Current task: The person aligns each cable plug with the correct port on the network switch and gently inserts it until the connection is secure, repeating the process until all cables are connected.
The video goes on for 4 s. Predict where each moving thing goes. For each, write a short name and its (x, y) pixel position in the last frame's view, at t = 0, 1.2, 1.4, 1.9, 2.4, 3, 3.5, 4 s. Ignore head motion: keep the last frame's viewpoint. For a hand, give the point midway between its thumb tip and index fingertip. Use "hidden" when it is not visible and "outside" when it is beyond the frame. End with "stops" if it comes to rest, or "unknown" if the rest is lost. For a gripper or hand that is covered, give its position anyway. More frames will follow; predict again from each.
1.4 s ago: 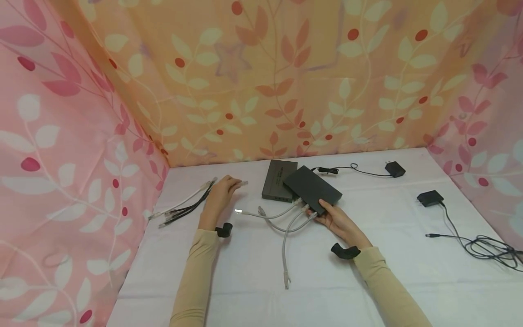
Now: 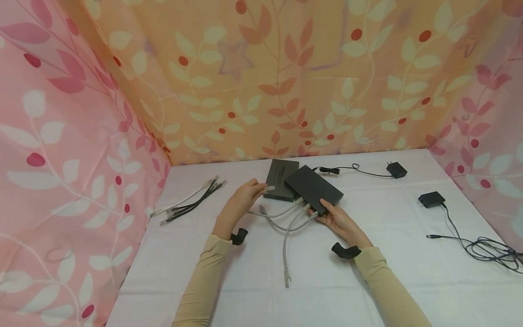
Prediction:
gray ethernet cable: (269, 189) (286, 197) (288, 198) (273, 227) stops
left hand: (266, 191) (285, 199) (288, 200) (290, 200) stops

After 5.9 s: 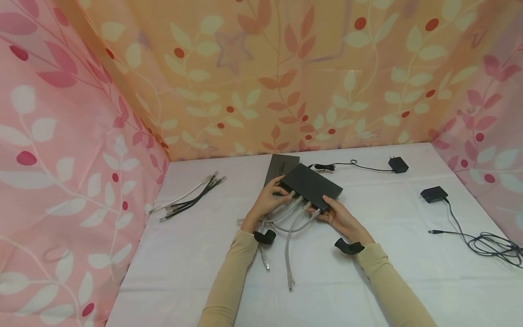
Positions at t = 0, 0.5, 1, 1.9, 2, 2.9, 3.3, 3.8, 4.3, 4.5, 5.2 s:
black network switch: (312, 186) (315, 186) (316, 184) (331, 177) (331, 176) (329, 169) stops
gray ethernet cable: (266, 223) (271, 221) (276, 223) (273, 169) stops
left hand: (289, 199) (291, 196) (291, 196) (288, 198) (286, 198) (264, 189) (263, 189) (260, 184) (256, 179) (258, 181) (257, 183)
right hand: (321, 196) (322, 196) (322, 194) (329, 188) (329, 186) (327, 175) (329, 175) (319, 186) (321, 189) (321, 190) (308, 191)

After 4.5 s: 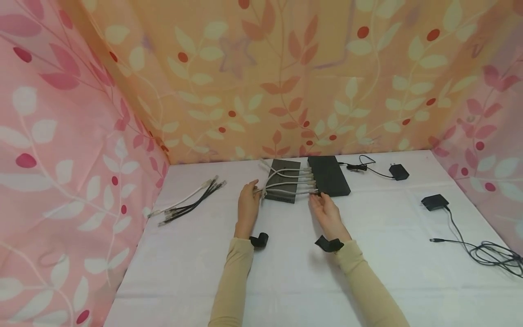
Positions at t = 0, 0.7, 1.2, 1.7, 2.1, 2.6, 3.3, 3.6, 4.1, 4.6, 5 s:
gray network switch: (283, 181) (283, 181) (283, 181) (284, 182) (285, 182) (284, 184) (285, 184) (284, 187) (283, 193) (283, 198) (283, 198)
left hand: (259, 186) (258, 188) (264, 194) (269, 191) (270, 194) (265, 200) (266, 196) (266, 199) (262, 205) (264, 210) (273, 206)
right hand: (322, 195) (310, 196) (301, 199) (298, 200) (296, 201) (299, 199) (301, 193) (301, 197) (300, 205) (301, 210) (308, 199)

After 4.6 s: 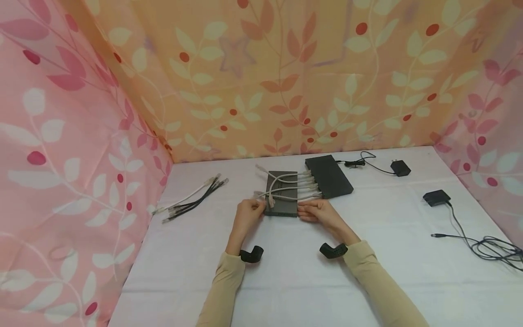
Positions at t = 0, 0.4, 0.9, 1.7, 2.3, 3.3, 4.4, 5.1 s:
gray network switch: (282, 193) (283, 193) (282, 193) (283, 194) (282, 198) (283, 210) (280, 209) (277, 208)
left hand: (265, 207) (274, 203) (284, 203) (285, 200) (285, 205) (282, 221) (272, 221) (270, 218)
right hand: (301, 206) (308, 196) (317, 192) (315, 181) unknown

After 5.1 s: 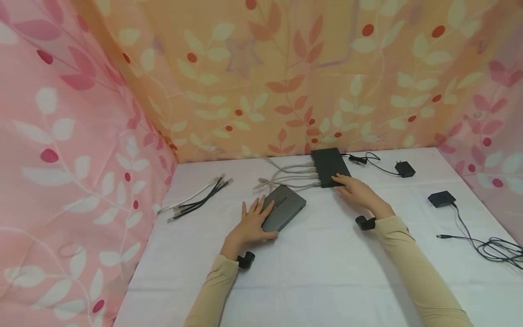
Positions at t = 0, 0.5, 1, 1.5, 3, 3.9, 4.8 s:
black power adapter with long cord: (442, 198) (442, 198) (442, 198) (442, 198) (441, 198) (437, 199) (428, 199)
right hand: (335, 184) (365, 190) (407, 208) (424, 224) (441, 234) (400, 205) (361, 205)

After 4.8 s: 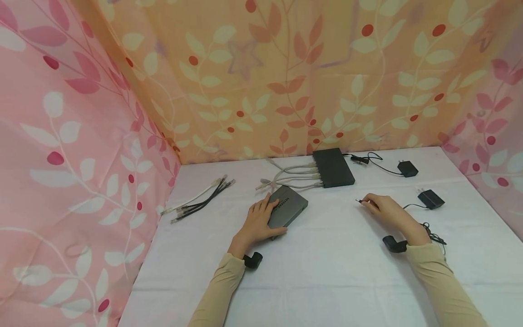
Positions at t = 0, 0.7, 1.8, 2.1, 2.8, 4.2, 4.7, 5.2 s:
black power adapter with long cord: (431, 199) (416, 202) (401, 204) (398, 204) (394, 204) stops
right hand: (363, 205) (341, 206) (313, 215) (309, 215) (306, 215) (303, 212) (305, 211) (302, 204)

